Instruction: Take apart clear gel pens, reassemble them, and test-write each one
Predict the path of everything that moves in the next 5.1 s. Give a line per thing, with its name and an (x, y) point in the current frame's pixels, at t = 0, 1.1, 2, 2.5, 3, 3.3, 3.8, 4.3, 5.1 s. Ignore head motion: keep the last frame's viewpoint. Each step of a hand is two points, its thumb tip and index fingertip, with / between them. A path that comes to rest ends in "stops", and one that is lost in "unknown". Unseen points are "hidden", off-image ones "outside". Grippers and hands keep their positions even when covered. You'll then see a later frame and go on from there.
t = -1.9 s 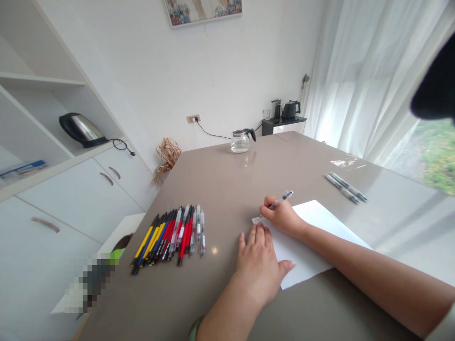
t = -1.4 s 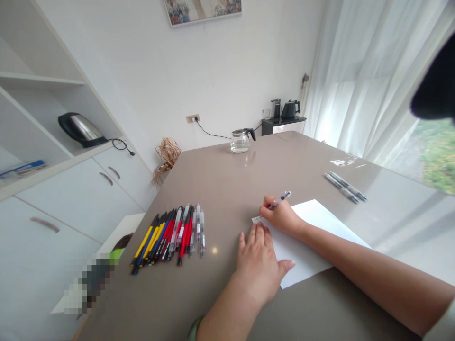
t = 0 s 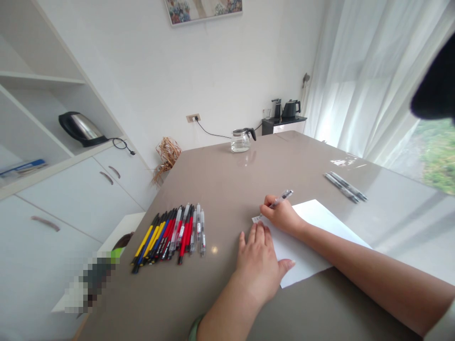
clear gel pen: (278, 202) (277, 201) (277, 201) (279, 201) (298, 180) (314, 179) (348, 166) stops
right hand: (265, 209)/(269, 212) (266, 209)/(269, 213) (266, 210)/(269, 214) (265, 207)/(270, 211) (295, 175)/(286, 180) (324, 160)/(310, 170) (374, 143)/(343, 147) (377, 142)/(341, 151) (375, 143)/(341, 153)

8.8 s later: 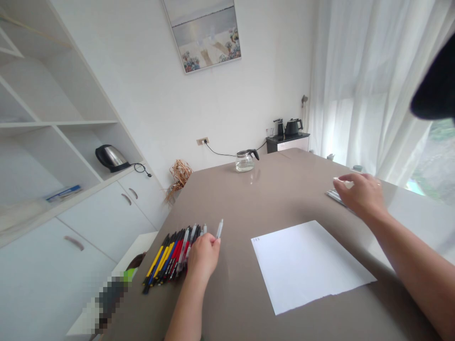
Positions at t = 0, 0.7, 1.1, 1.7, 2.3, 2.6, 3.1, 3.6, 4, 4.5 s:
clear gel pen (main barrel): (217, 238) (256, 238) (256, 241) (253, 241) (252, 243) stops
left hand: (220, 239)/(219, 245) (232, 229)/(236, 222) (230, 230)/(233, 227) (225, 228)/(229, 226) (225, 229)/(228, 222) (226, 229)/(226, 229) (226, 229)/(229, 226) (228, 230)/(231, 221) (225, 229)/(228, 220) (225, 230)/(229, 225)
right hand: (338, 182)/(341, 181) (268, 238)/(265, 255) (266, 242)/(269, 258) (263, 244)/(269, 257) (260, 246)/(262, 264) (258, 256)/(262, 257) (258, 252)/(262, 255) stops

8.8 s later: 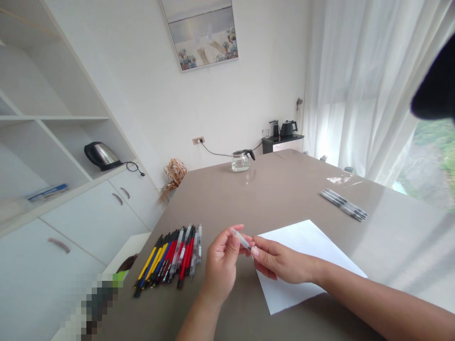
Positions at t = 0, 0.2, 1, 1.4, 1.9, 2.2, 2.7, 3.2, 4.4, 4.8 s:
clear gel pen (main barrel): (254, 251) (254, 250) (252, 247) (252, 248) (252, 249) (252, 249) (273, 254) (277, 252) (281, 251) (277, 250)
frosted pen grip section: hidden hidden hidden hidden hidden hidden (225, 237) (227, 234) (228, 227) (227, 232)
gel pen ink refill: hidden hidden hidden hidden hidden hidden (250, 228) (254, 222) stops
left hand: (238, 237)/(241, 228) (237, 238)/(241, 229) (227, 233)/(228, 227) (218, 229)/(223, 221) (217, 229)/(223, 223) (214, 229)/(219, 223) (224, 229)/(225, 231) (232, 235)/(229, 245) (238, 231)/(230, 236) (255, 234)/(256, 229)
right hand: (254, 251)/(252, 262) (256, 247)/(258, 260) (255, 248)/(257, 257) (256, 249)/(258, 258) (256, 250)/(258, 258) (256, 248)/(258, 258) (260, 234)/(259, 245) (262, 228)/(262, 240) stops

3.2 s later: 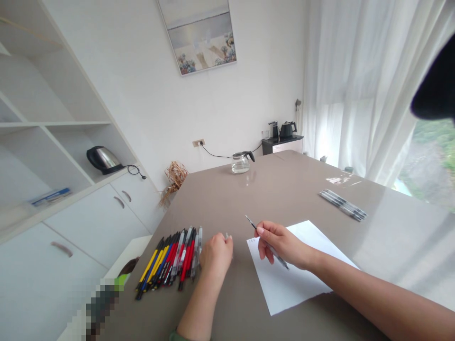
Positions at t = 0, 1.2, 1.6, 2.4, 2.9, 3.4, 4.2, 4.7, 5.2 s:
clear gel pen (main barrel): (275, 253) (279, 252) (275, 250) (255, 278) (257, 287) (244, 274) (245, 276) (244, 270) (248, 276)
small pen spring: hidden hidden hidden hidden (260, 222) hidden hidden hidden (233, 227)
gel pen ink refill: (252, 224) (255, 222) (255, 222) (251, 241) (256, 245) (233, 235) (235, 234) (232, 233) (249, 209)
left hand: (232, 237)/(229, 246) (238, 232)/(230, 237) (254, 235)/(254, 230) (257, 251)/(258, 243) (259, 254)/(263, 256) (237, 244)/(244, 243) (238, 244)/(246, 244) (236, 241)/(244, 241) (243, 244)/(250, 245)
right hand: (260, 229)/(260, 241) (263, 228)/(262, 238) (262, 227)/(262, 239) (257, 233)/(259, 240) (263, 220)/(264, 227) (240, 225)/(242, 227) (238, 225)/(240, 227) (234, 234)/(236, 237) (249, 198)/(250, 203)

